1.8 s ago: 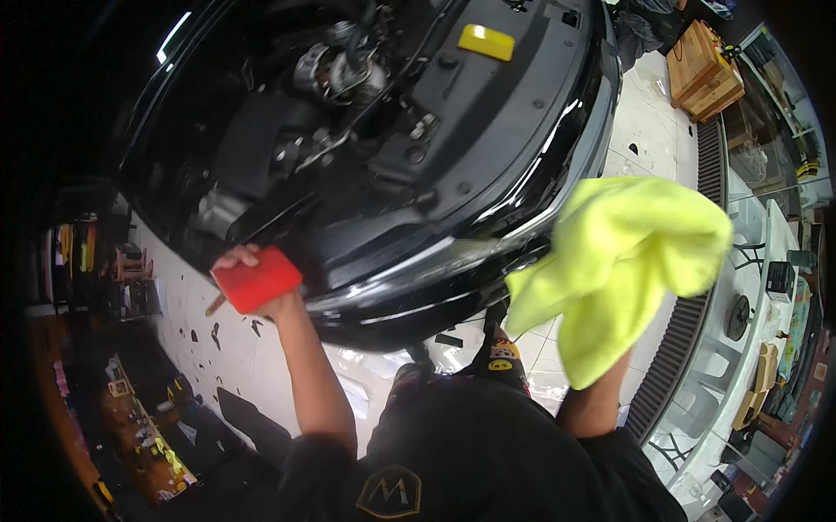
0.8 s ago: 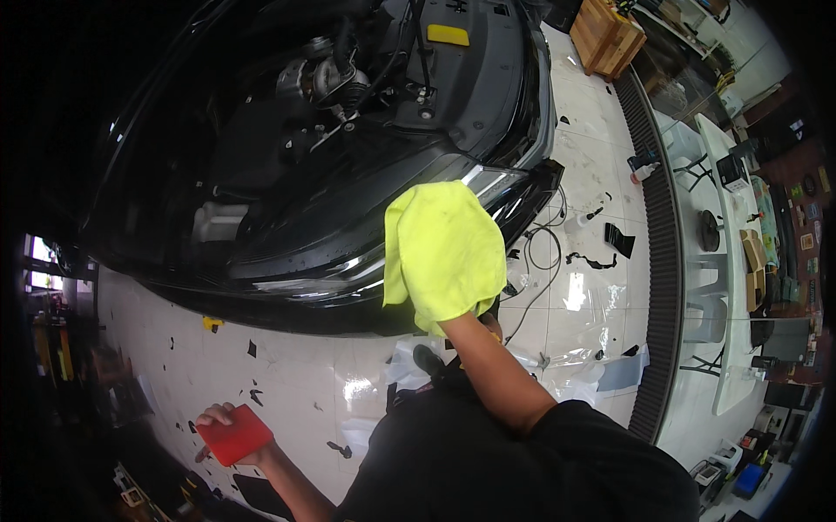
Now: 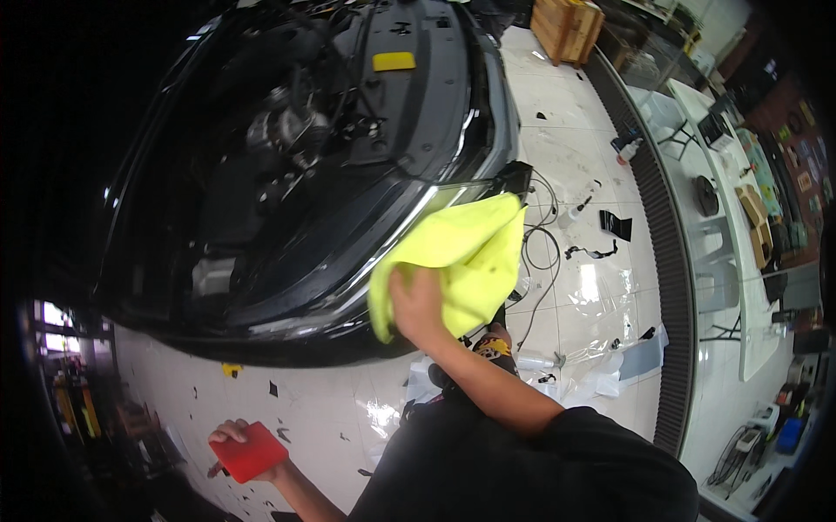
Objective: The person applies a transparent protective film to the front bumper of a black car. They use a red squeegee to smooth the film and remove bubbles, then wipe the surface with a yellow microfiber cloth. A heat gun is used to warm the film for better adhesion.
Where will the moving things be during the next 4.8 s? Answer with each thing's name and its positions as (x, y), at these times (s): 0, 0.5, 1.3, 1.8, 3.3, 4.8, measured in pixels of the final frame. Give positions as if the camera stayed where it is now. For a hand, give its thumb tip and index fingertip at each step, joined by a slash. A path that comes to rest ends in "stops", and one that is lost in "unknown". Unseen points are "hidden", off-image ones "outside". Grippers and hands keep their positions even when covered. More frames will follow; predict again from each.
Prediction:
yellow microfiber cloth: (460, 258) (482, 231) (496, 239) (478, 231) (523, 204) (449, 243)
red squeegee: (249, 452) (260, 425) (269, 377) (285, 387) (469, 247) (309, 490)
slim metal utility knife: (214, 470) (217, 442) hidden hidden hidden (273, 501)
left hand: (220, 465)/(226, 439) (250, 440)/(238, 411) (232, 379)/(243, 358) (261, 381)/(256, 363) (447, 219)/(453, 247) (276, 479)/(294, 477)
right hand: (406, 255)/(412, 246) (467, 170)/(461, 186) (457, 249)/(457, 237) (492, 197)/(494, 193) (511, 220)/(509, 212) (409, 270)/(404, 252)

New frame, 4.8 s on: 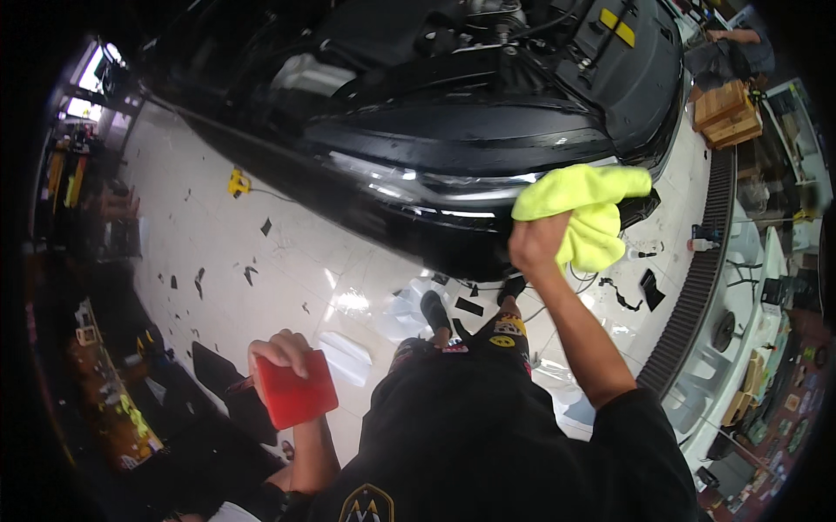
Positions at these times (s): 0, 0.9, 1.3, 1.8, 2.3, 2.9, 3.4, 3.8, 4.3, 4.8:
yellow microfiber cloth: (585, 209) (401, 242) (517, 299) (582, 273) (602, 220) (433, 288) (477, 299) (487, 292) (479, 294) (471, 296)
red squeegee: (297, 388) (275, 443) (240, 410) (286, 369) (341, 362) (364, 339) (522, 314) (597, 187) (591, 197) (613, 193)
slim metal utility knife: (242, 385) (238, 449) (197, 416) (226, 368) (274, 358) (328, 298) (434, 322) (447, 325) (437, 328) (426, 329)
left hand: (259, 357)/(283, 363) (246, 434)/(257, 432) (219, 413)/(222, 388) (265, 350)/(271, 339) (312, 347)/(319, 331) (366, 297)/(383, 299) (451, 310)/(466, 315) (456, 307)/(468, 316) (446, 310)/(455, 320) (434, 311)/(444, 320)
right hand: (530, 204)/(539, 185) (328, 277)/(324, 271) (575, 272)/(555, 257) (617, 246)/(609, 244) (590, 213)/(596, 209) (427, 302)/(427, 285) (520, 321)/(520, 307) (609, 193)/(607, 184) (607, 196)/(602, 192) (625, 194)/(618, 188)

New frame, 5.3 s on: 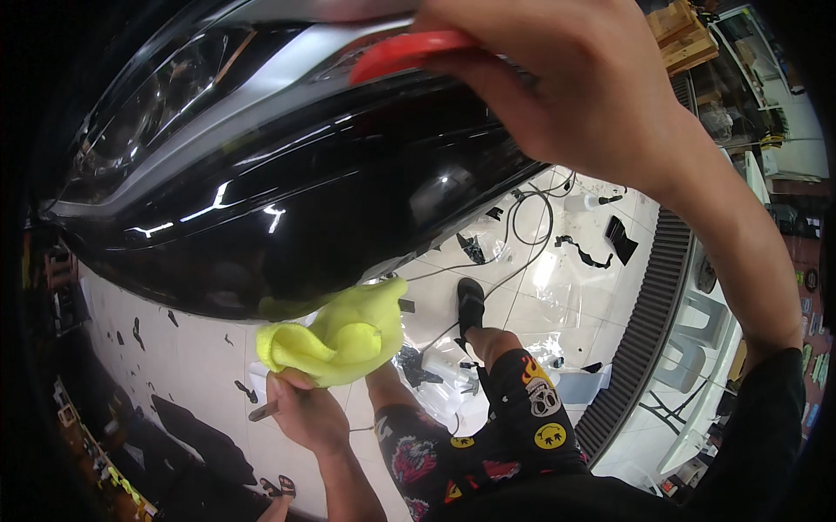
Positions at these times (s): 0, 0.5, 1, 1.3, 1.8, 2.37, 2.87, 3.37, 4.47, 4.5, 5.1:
yellow microfiber cloth: (336, 338) (315, 353) (304, 353) (288, 365) (239, 400) (171, 415) (141, 427) (111, 412) (556, 142) (542, 137) (66, 252)
red squeegee: (411, 54) (445, 49) (355, 123) (278, 159) (156, 193) (82, 224) (84, 220) (125, 461) (122, 447) (117, 452) hidden
slim metal utility knife: (264, 411) (254, 425) (251, 423) (254, 427) (226, 454) (173, 456) (149, 463) (136, 455) (72, 421) hidden hidden
left hand: (273, 382)/(296, 390) (266, 396)/(286, 403) (251, 399)/(283, 401) (253, 404)/(285, 407) (219, 434)/(254, 437) (165, 441)/(193, 448) (140, 447)/(161, 455) (132, 452)/(136, 437) (74, 402)/(94, 396) (71, 408)/(89, 402) unknown
right hand: (490, 62)/(462, 39) (501, 58)/(463, 39) (413, 98)/(369, 88) (330, 135)/(291, 132) (197, 202)/(158, 204) (94, 243)/(80, 240) (93, 240)/(84, 230) (127, 471)/(121, 449) (590, 83)/(596, 99) (576, 81)/(580, 97) (61, 247)/(70, 201)

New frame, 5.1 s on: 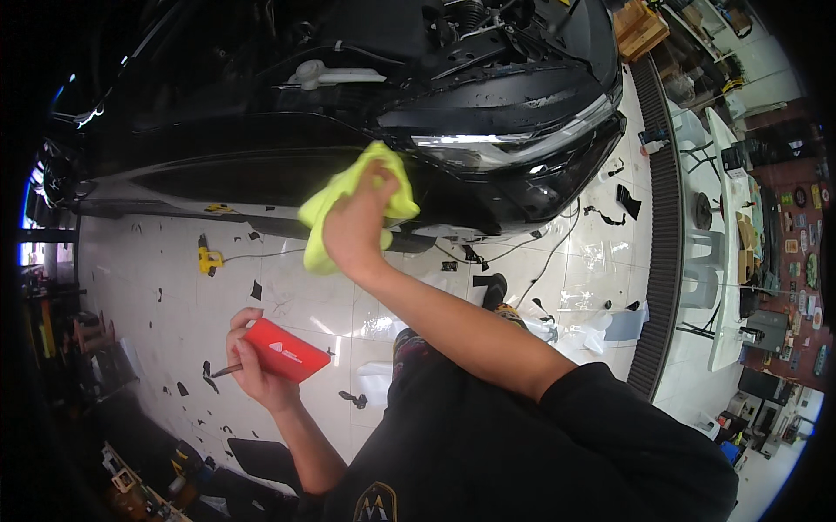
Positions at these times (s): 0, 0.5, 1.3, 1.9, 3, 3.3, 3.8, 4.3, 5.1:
yellow microfiber cloth: (355, 202) (496, 234) (420, 253) (474, 197) (428, 211) (456, 245) (447, 199) (451, 222) (450, 224)
red squeegee: (286, 351) (298, 346) (331, 332) (316, 346) (362, 337) (352, 325) (343, 295) (322, 311) (334, 340)
slim metal utility knife: (227, 371) (239, 357) (265, 337) (256, 359) (296, 342) (293, 328) (290, 301) (267, 321) (279, 349)
left hand: (239, 341)/(258, 337) (257, 327)/(273, 333) (295, 309)/(313, 314) (278, 330)/(294, 334) (325, 317)/(341, 320) (322, 308)/(336, 312) (311, 284)/(328, 285) (285, 300)/(303, 301) (301, 327)/(320, 324)
right hand: (347, 199)/(374, 164) (487, 219)/(489, 211) (464, 232)/(458, 232) (457, 173)/(447, 160) (410, 226)/(403, 212) (488, 240)/(480, 230) (460, 168)/(462, 160) (480, 184)/(489, 182) (471, 179)/(480, 177)

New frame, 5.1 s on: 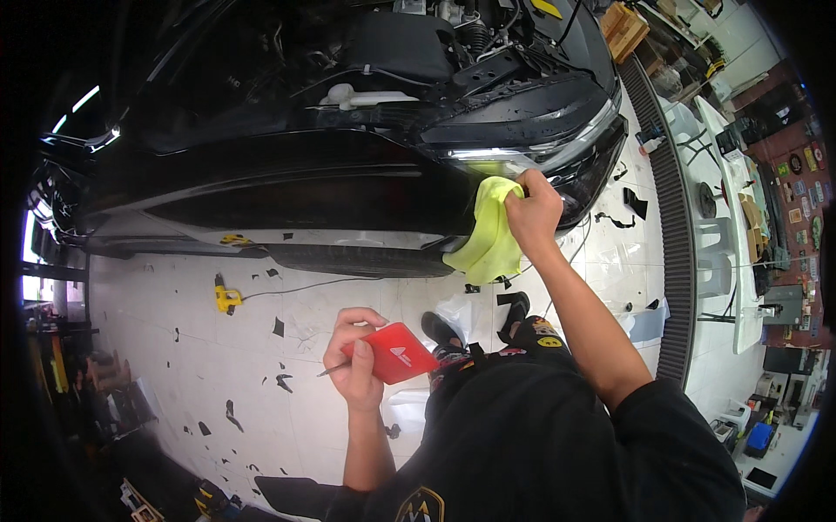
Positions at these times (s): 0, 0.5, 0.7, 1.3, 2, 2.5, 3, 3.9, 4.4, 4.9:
yellow microfiber cloth: (490, 235) (463, 226) (480, 232) (516, 290) (389, 300) (395, 305) (465, 298) (459, 215) (516, 269) (600, 139)
red squeegee: (396, 354) (410, 343) (428, 338) (478, 307) (495, 165) (459, 159) (442, 328) (374, 347) (383, 350) (524, 302)
slim metal utility knife: (336, 368) (341, 356) (362, 346) (429, 295) (341, 334) (359, 321) (344, 333) (318, 352) (331, 344) (486, 284)
left hand: (361, 342)/(377, 339) (374, 330)/(389, 327) (407, 315)/(412, 313) (468, 280)/(469, 289) (352, 310)/(377, 318) (371, 298)/(393, 309) (396, 304)/(417, 308) (337, 330)/(358, 323) (346, 328)/(362, 329) (499, 268)/(501, 282)
right hand: (506, 190)/(515, 187) (476, 189)/(483, 189) (500, 197)/(511, 199) (513, 310)/(516, 271) (482, 172)/(485, 160) (456, 172)/(463, 171) (470, 323)/(464, 280) (459, 177)/(461, 194) (520, 248)/(506, 246) (589, 122)/(596, 114)

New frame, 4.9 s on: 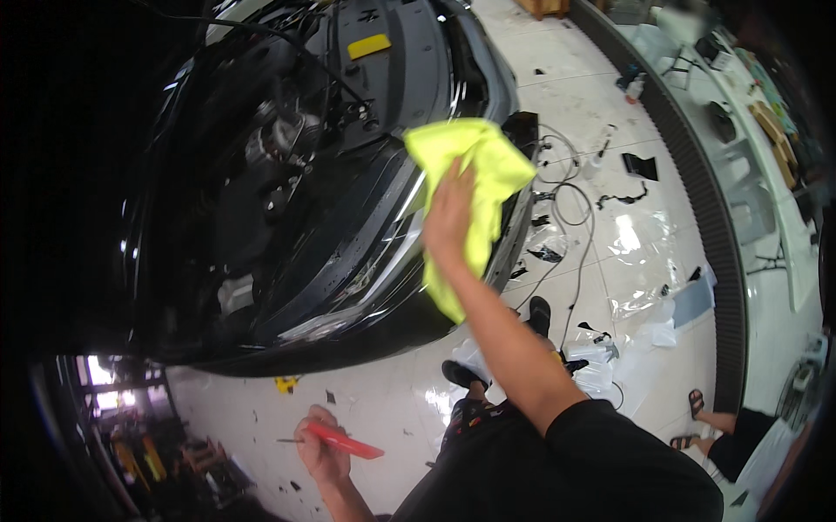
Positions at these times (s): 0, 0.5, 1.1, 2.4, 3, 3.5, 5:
yellow microfiber cloth: (473, 189) (565, 161) (561, 373) (673, 96) (615, 38) (675, 78) (663, 192)
red squeegee: (344, 441) (410, 479) (514, 405) (688, 110) outside outside (709, 90)
slim metal utility knife: (290, 441) (350, 485) (468, 395) hidden hidden (661, 80) (534, 94)
left hand: (299, 429)/(323, 428) (372, 476)/(391, 469) (500, 390)/(497, 402) (679, 89)/(682, 98) (614, 40)/(613, 53) (662, 75)/(656, 82) (676, 171)/(675, 179)
right hand: (442, 183)/(460, 157) (574, 170)/(573, 154) (570, 349)/(563, 356) (694, 109)/(685, 109) outside outside (500, 65)/(509, 83)

